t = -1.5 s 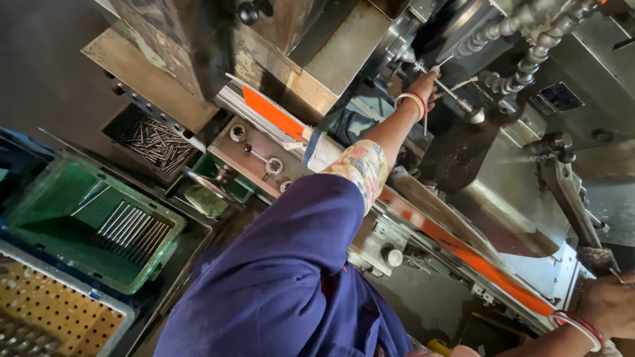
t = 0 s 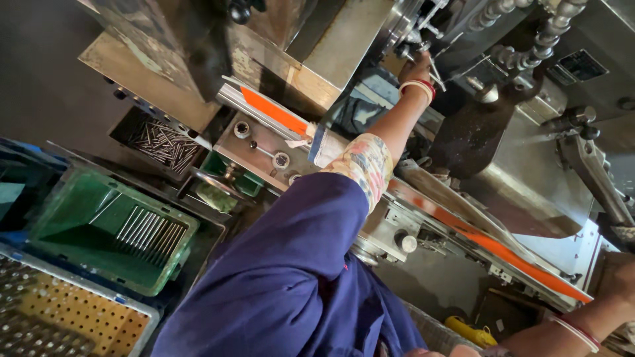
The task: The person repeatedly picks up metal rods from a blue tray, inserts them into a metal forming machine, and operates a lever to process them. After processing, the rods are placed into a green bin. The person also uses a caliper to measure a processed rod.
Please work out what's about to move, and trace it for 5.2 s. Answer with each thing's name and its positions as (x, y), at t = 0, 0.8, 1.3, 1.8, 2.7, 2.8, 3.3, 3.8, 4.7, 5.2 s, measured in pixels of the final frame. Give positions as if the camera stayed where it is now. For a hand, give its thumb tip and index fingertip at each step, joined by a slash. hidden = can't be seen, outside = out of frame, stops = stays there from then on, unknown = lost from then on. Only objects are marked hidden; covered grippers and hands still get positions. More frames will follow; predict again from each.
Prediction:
steel rod with end clamp: (433, 69) (444, 63) (304, 92) (155, 123) (273, 265) (292, 276) outside outside outside outside
right hand: (622, 248)/(614, 255) (620, 265)/(615, 251) (379, 233)/(389, 225) outside outside outside outside outside outside outside

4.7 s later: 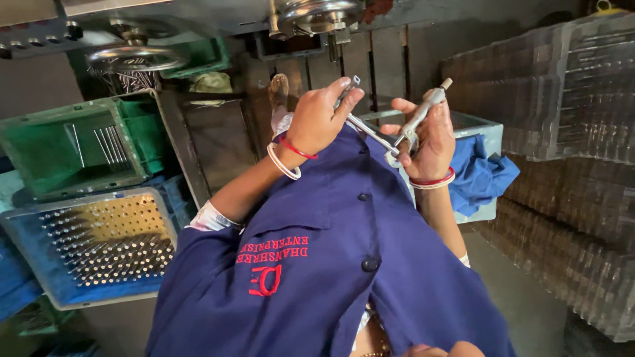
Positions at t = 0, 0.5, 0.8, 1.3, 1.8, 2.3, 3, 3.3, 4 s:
steel rod with end clamp: (365, 129) (367, 137) (366, 139) (364, 142) (361, 142) (355, 142) (357, 144) (364, 143) (375, 142)
silver micrometer: (419, 119) (417, 126) (415, 127) (411, 129) (410, 131) (405, 133) (402, 133) (407, 129) (398, 117)
left hand: (360, 94)/(351, 81) (361, 101)/(350, 88) (358, 104)/(348, 92) (356, 109)/(343, 94) (352, 107)/(342, 95) (343, 105)/(338, 102) (348, 108)/(341, 100) (354, 108)/(347, 98) (365, 108)/(356, 95)
right hand: (447, 105)/(430, 92) (440, 104)/(424, 101) (440, 107)/(422, 101) (435, 111)/(416, 100) (435, 109)/(412, 109) (424, 116)/(405, 108) (428, 116)/(405, 106) (433, 111)/(409, 101) (426, 99)/(406, 85)

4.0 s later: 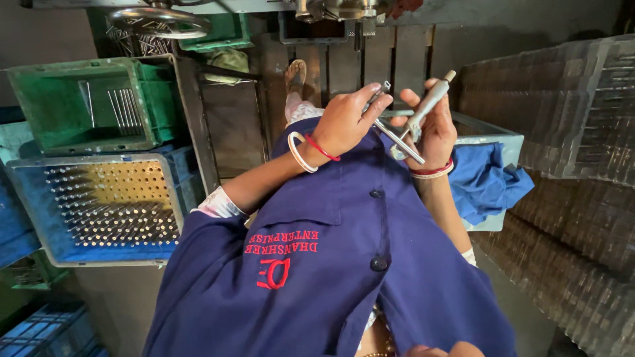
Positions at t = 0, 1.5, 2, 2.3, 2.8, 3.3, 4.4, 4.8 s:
silver micrometer: (421, 114) (414, 122) (410, 120) (420, 122) (421, 122) (414, 123) (418, 123) (431, 131)
left hand: (387, 101)/(379, 87) (385, 105)/(379, 98) (381, 105)/(377, 101) (387, 105)/(380, 94) (389, 107)/(381, 94) (383, 104)/(378, 99) (381, 100)/(375, 89) (380, 99)/(374, 88)
right hand: (450, 100)/(432, 83) (448, 105)/(430, 92) (444, 104)/(420, 93) (454, 106)/(433, 89) (458, 103)/(432, 95) (448, 107)/(429, 94) (449, 108)/(428, 92) (465, 116)/(440, 99)

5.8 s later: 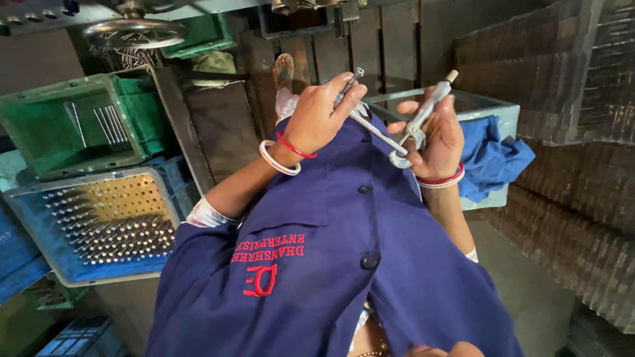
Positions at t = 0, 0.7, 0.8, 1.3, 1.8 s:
steel rod with end clamp: (373, 131) (369, 126) (370, 126) (395, 135) (396, 133)
silver micrometer: (421, 117) (413, 116) (414, 116) (416, 104) (414, 104)
left hand: (362, 92)/(353, 78) (356, 85)/(351, 85) (357, 87)/(351, 86) (382, 94)/(375, 80) (385, 94)/(376, 79)
right hand: (456, 96)/(429, 88) (443, 98)/(422, 89) (444, 99)/(423, 88) (450, 85)/(426, 67) (446, 81)/(422, 71)

